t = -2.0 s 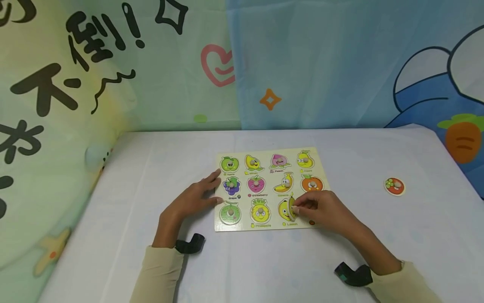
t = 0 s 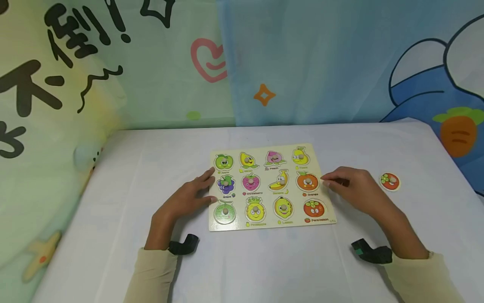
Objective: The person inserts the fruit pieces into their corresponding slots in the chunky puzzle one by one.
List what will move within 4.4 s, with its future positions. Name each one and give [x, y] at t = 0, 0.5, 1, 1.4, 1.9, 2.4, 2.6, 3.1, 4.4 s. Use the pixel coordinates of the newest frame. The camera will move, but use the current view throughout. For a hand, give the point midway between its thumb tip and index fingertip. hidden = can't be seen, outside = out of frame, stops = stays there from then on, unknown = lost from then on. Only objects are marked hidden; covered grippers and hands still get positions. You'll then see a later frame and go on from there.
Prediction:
red-orange persimmon puzzle piece: [389, 181] [389, 181] [390, 182] [389, 183] [385, 183] [362, 184] [349, 188] [319, 204] [314, 209]
right hand: [330, 182] [390, 167] [397, 178] [395, 180] [392, 180] [368, 183] [356, 187] [327, 202] [320, 208]

